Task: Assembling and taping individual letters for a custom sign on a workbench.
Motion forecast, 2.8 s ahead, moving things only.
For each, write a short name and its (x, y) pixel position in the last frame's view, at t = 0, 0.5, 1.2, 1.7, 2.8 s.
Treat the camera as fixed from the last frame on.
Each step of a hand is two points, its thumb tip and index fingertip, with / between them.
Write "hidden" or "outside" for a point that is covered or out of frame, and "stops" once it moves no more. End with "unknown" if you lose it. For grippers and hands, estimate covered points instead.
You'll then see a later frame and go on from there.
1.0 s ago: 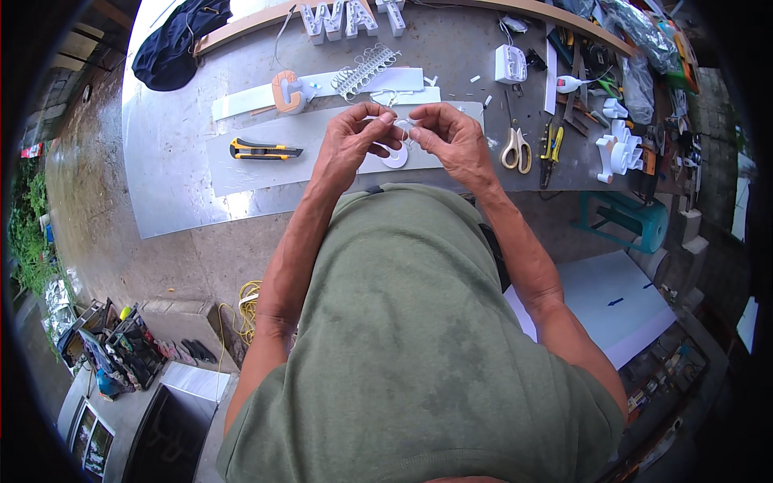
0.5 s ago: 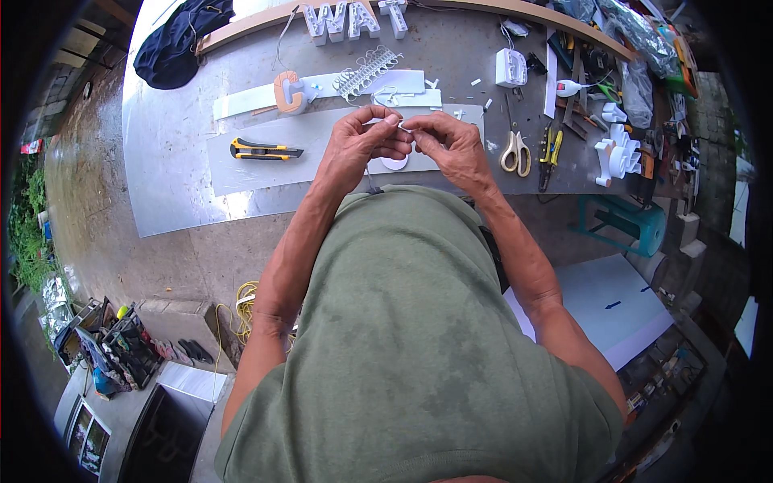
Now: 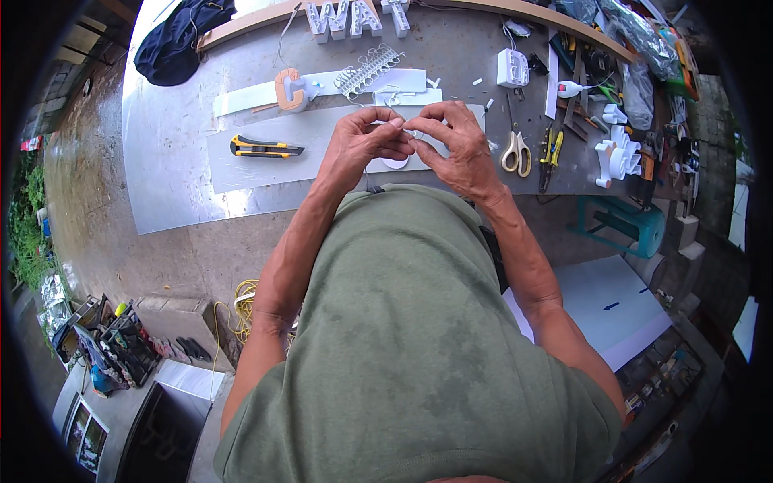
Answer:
thin white wire: (403, 129) (405, 135) (408, 135) (405, 131) (430, 137)
left hand: (398, 120)/(403, 124) (401, 123)/(404, 126) (388, 137)/(398, 130) (399, 128)/(402, 117) (424, 146)/(424, 134)
right hand: (416, 144)/(409, 122) (414, 149)/(412, 139) (424, 140)/(424, 135) (420, 149)/(419, 140) (435, 138)/(442, 135)

